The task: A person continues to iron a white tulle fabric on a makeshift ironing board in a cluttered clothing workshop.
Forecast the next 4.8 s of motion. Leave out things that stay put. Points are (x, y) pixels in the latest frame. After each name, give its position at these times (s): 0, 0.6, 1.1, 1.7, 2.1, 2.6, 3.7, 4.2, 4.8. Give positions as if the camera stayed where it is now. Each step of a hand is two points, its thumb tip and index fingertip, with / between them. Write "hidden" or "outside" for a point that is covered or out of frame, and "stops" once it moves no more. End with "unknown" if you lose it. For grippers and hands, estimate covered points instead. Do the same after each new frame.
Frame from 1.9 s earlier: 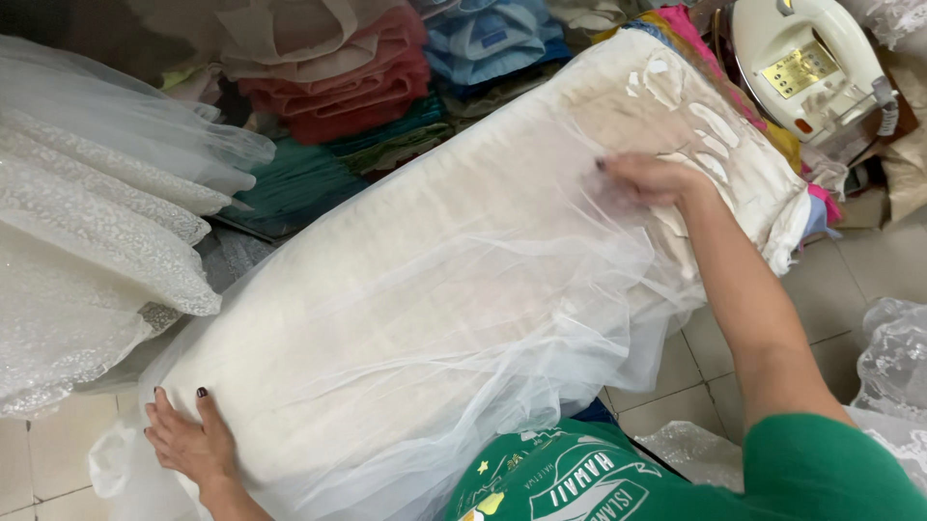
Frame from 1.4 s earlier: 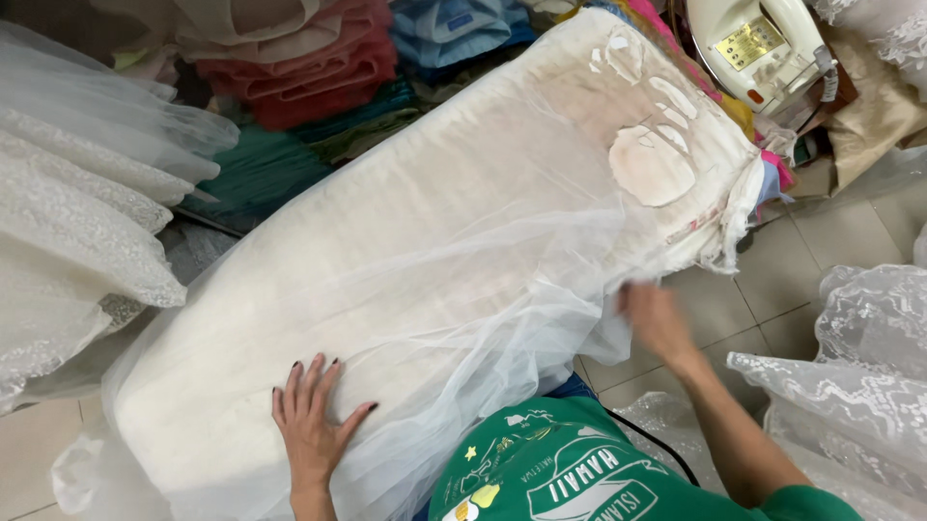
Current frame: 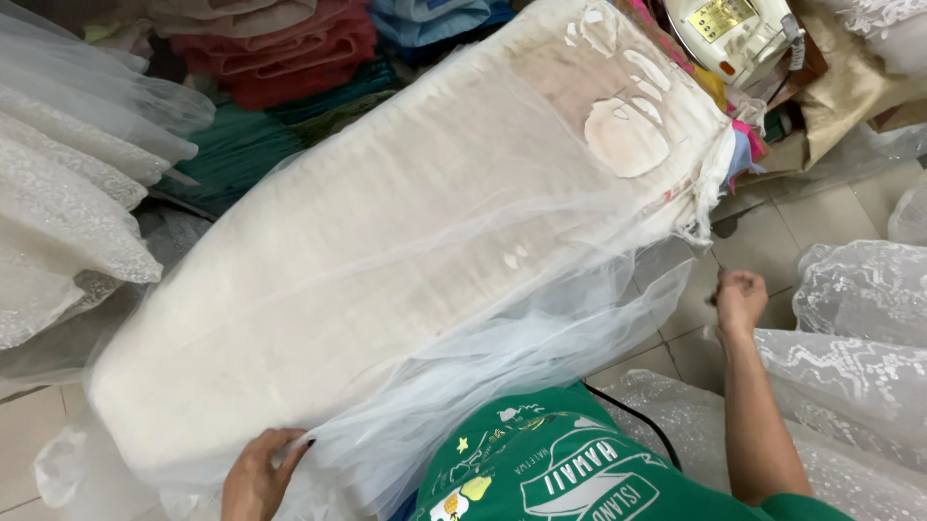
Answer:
left hand: (308, 446)/(308, 440) (320, 450)/(325, 440) (328, 453)/(327, 448) (322, 458)/(322, 453) (343, 460)/(338, 442) (511, 386)/(516, 356) (521, 375)/(529, 353) (517, 372)/(527, 353) (514, 361)/(526, 343)
right hand: (724, 267)/(729, 271) (716, 278)/(698, 273) (600, 302)/(590, 290) (657, 314)/(646, 304) (692, 307)/(688, 306) (549, 143)/(564, 128) (534, 182)/(540, 151) (395, 222)/(384, 180) outside

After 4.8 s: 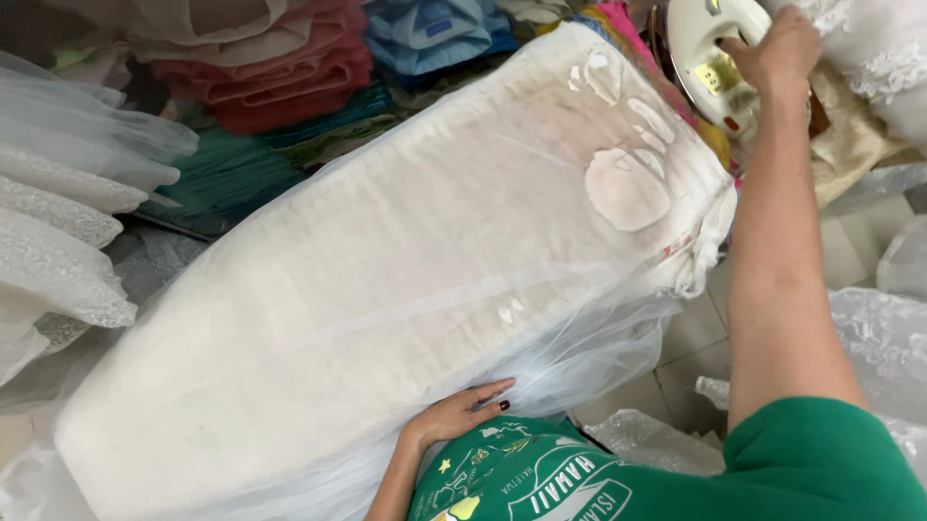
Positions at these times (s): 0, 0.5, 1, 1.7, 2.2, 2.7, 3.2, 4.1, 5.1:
cream electric iron: (724, 61) (769, 71) (591, 274) (514, 147) (531, 233) (419, 198) (434, 268) (325, 356) (112, 386)
left hand: (505, 412)/(518, 389) (504, 410)/(516, 388) (504, 420)/(509, 424) (497, 418)/(507, 402) (494, 417)/(507, 404) (469, 434)/(480, 414) (444, 445)/(463, 431) (424, 463)/(442, 451) outside
right hand: (713, 28)/(788, 10) (767, 30)/(826, 32) (597, 267)/(629, 253) (502, 119)/(540, 111) (521, 230)/(569, 210) (411, 221)/(430, 180) (426, 291)/(451, 247) (324, 384)/(333, 327) (92, 411)/(122, 364)

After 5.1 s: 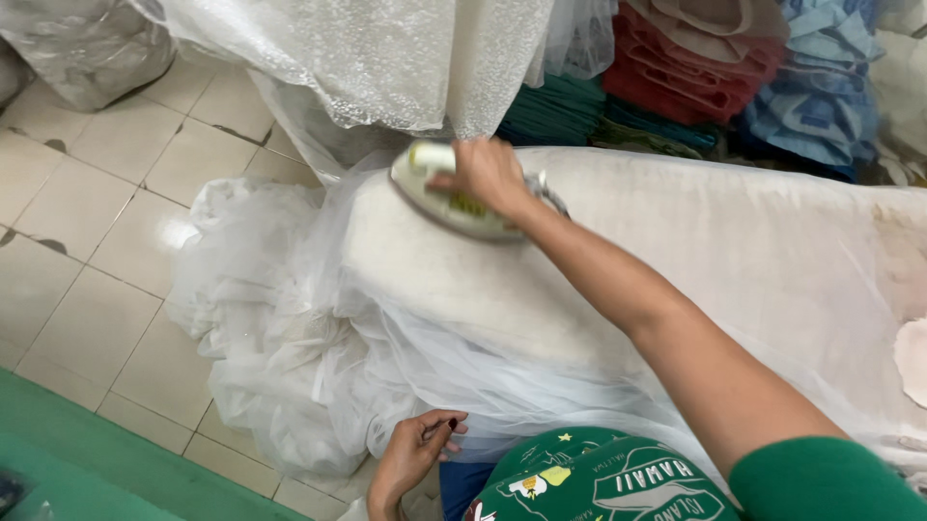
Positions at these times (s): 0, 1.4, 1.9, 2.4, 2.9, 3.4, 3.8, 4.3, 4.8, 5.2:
cream electric iron: (456, 191) (641, 353) (558, 175) (503, 291) (460, 253) (493, 245) (804, 221) (733, 364) (708, 255) (647, 303)
left hand: (452, 431)/(467, 423) (404, 397)/(413, 384) (392, 399)/(402, 379) (381, 407)/(390, 390) (366, 427)/(376, 408) (383, 398)/(381, 376) (402, 360)/(400, 336) (464, 323)/(464, 294) (432, 359)/(430, 333) (421, 351)/(418, 326)
right hand: (425, 197)/(463, 182) (627, 377)/(659, 345) (531, 179)/(570, 163) (482, 307)/(518, 282) (437, 270)/(471, 242) (462, 251)/(496, 232) (783, 210)/(832, 215) (724, 390)/(754, 354) (684, 273)/(721, 251) (631, 319)/(662, 299)

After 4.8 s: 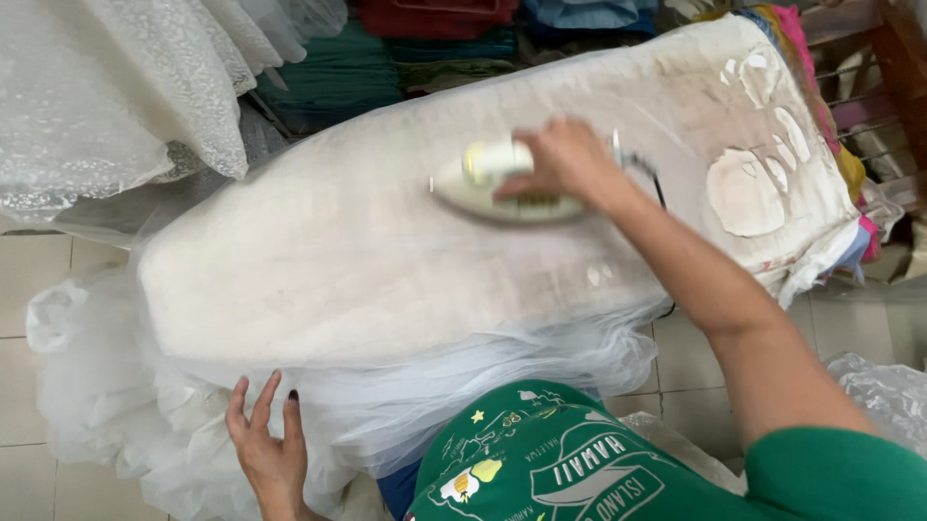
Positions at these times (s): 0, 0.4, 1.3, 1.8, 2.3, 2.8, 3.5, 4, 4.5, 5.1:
cream electric iron: (514, 181) (476, 255) (627, 229) (678, 113) (668, 191) (621, 70) (534, 127) (403, 195) (724, 175) (887, 109)
left hand: (292, 407)/(279, 383) (280, 403)/(265, 381) (385, 310)/(356, 272) (396, 311)/(358, 270) (397, 313)/(361, 272) (395, 311)/(361, 272) (311, 364)/(295, 343) unknown
right hand: (498, 210)/(527, 171) (465, 280)/(491, 243) (609, 222)/(652, 223) (663, 80)/(705, 105) (652, 170)/(693, 189) (586, 55)/(646, 54) (504, 125)/(554, 113) (371, 209)/(401, 176) (706, 158)/(746, 138) (871, 74)/outside

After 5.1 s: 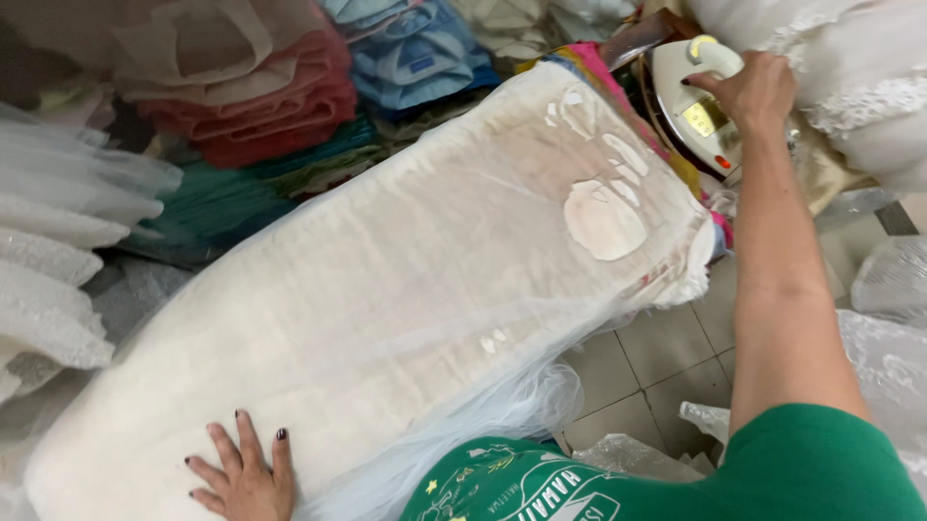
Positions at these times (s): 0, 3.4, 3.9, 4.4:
white tulle dress fabric: (333, 355) (281, 405) (355, 360) (323, 353)
left hand: (284, 441)/(242, 421) outside outside outside

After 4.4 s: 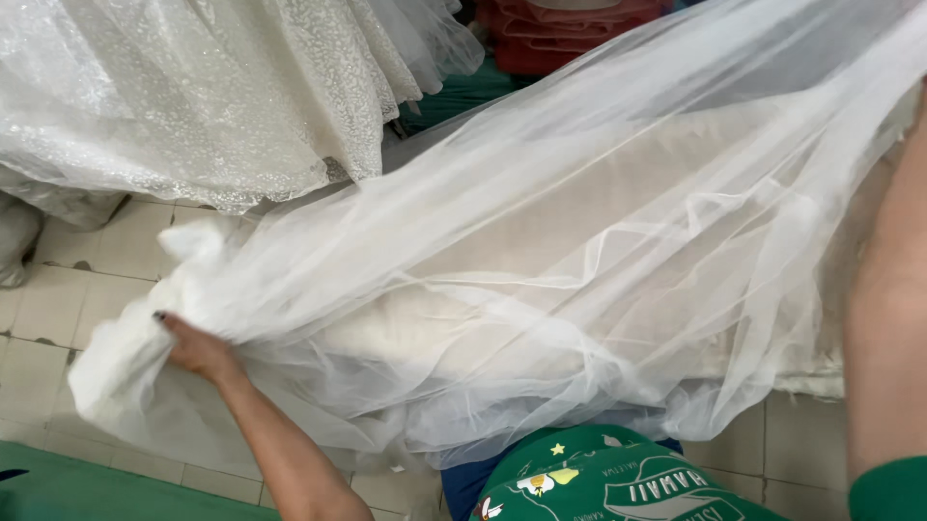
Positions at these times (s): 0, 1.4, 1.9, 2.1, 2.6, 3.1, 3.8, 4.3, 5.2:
white tulle dress fabric: (500, 268) (503, 280) (520, 299) (528, 295) (574, 287) (583, 306) (570, 287) (567, 278) (586, 273)
left hand: (152, 315)/(143, 327) (244, 290)/(241, 293) (185, 302)/(219, 343) (281, 293)/(273, 287) (304, 294)/(309, 322) (259, 301)/(274, 320) (313, 310)/(307, 306) (291, 293)/(292, 297) (282, 324)/(265, 307)

